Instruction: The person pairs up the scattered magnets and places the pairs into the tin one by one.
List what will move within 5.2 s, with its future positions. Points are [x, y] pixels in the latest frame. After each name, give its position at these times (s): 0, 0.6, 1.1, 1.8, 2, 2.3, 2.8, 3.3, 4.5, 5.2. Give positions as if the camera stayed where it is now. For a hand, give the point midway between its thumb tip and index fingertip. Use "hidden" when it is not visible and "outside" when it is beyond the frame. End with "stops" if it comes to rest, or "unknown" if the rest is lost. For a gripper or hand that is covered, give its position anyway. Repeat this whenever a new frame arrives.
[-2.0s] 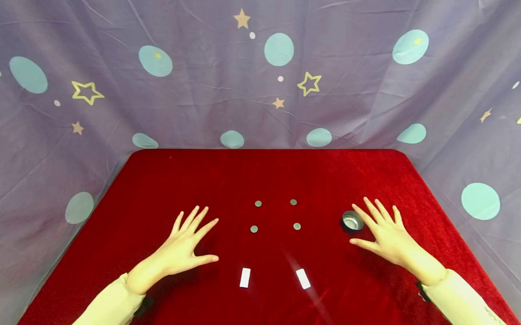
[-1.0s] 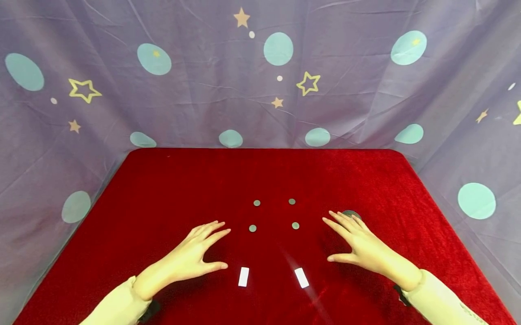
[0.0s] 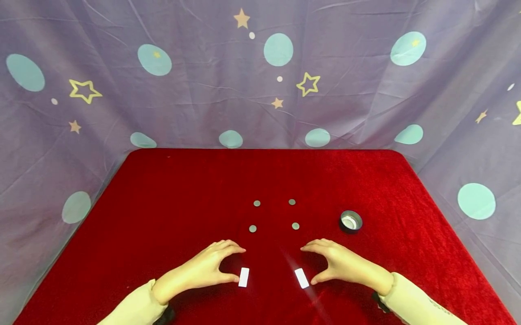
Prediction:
rectangular silver magnet: [243, 277] [243, 277] [244, 278] [244, 277] [244, 277] [244, 279] [249, 277] [257, 277] [268, 277] [271, 278]
rectangular silver magnet: [302, 278] [302, 278] [301, 278] [301, 277] [301, 277] [301, 278] [300, 278] [296, 277] [288, 277] [285, 277]
left hand: [236, 265] [241, 274] [241, 280] [242, 280] [241, 281] [239, 281] [245, 279] [252, 278] [263, 279] [267, 279]
right hand: [300, 266] [296, 272] [294, 278] [294, 279] [294, 280] [295, 280] [294, 279] [291, 279] [283, 278] [280, 278]

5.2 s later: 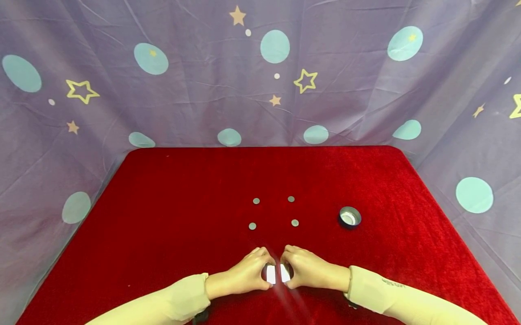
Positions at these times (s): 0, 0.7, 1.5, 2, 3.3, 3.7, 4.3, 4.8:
right hand: [279, 275] [277, 277] [284, 270] [307, 249] [335, 226] [340, 222] [347, 218] [348, 216]

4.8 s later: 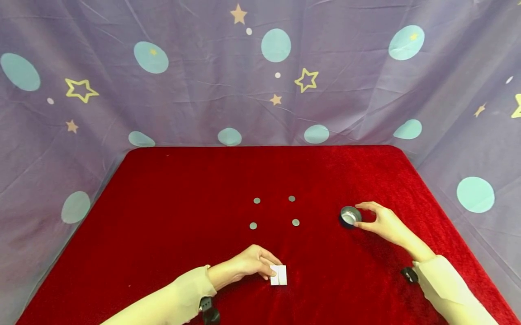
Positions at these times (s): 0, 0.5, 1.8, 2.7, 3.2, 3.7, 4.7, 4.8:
rectangular silver magnet: [274, 275] [275, 267] [284, 242] [301, 226] [313, 221] [325, 216] [339, 214] [341, 214]
rectangular silver magnet: [282, 275] [283, 267] [292, 240] [308, 225] [320, 219] [331, 215] [346, 214] [347, 214]
left hand: [273, 270] [272, 263] [280, 238] [296, 221] [308, 216] [319, 212] [333, 210] [334, 211]

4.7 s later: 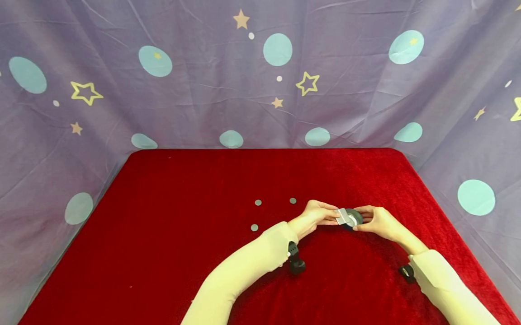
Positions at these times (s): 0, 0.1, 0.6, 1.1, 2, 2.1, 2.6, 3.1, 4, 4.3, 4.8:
rectangular silver magnet: [340, 217] [342, 217] [342, 217] [346, 217] [348, 216] [348, 216] [351, 218] hidden hidden hidden hidden
left hand: [334, 213] [335, 213] [335, 214] [338, 214] [340, 213] [341, 213] [343, 216] [336, 216] [301, 215] [288, 215] [269, 216]
right hand: [348, 220] [348, 220] [348, 220] [347, 220] [347, 219] [347, 220] [347, 220] [348, 219] [334, 214] [327, 215] [315, 216]

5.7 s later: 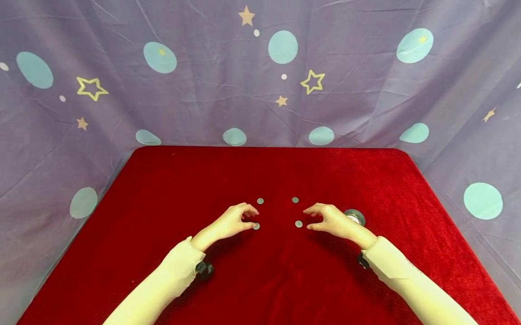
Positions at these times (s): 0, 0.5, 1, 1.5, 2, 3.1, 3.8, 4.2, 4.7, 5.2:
small round gray magnet: [256, 226] [256, 226] [256, 226] [256, 226] [257, 225] [267, 225] [273, 227] [275, 226] stops
small round gray magnet: [299, 224] [299, 224] [299, 224] [298, 224] [299, 223] [293, 224] [289, 225] stops
left hand: [251, 220] [249, 224] [251, 225] [251, 227] [253, 226] [263, 227] [269, 228] [271, 228] stops
right hand: [300, 220] [296, 223] [294, 225] [293, 226] [294, 226] [288, 226] [284, 226] [282, 227] stops

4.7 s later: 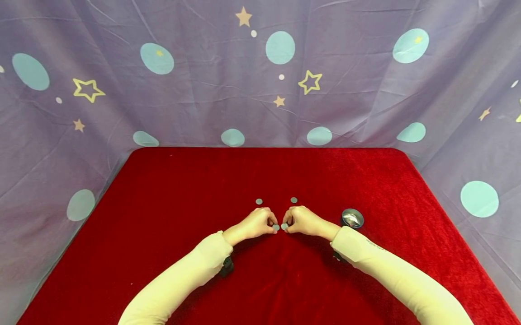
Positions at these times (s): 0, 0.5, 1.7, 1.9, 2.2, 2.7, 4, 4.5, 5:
small round gray magnet: [276, 227] [278, 228] [278, 227] [278, 227] [278, 227] [280, 225] [281, 225] [284, 223] [291, 219]
small round gray magnet: [284, 227] [284, 227] [284, 227] [284, 227] [285, 227] [285, 227] [285, 229] [289, 226] [296, 224]
left hand: [271, 229] [272, 228] [278, 228] [279, 228] [279, 228] [280, 229] [279, 228] [282, 227] [290, 225]
right hand: [279, 228] [279, 228] [298, 224] [306, 222] [318, 220] [334, 216] [349, 218] stops

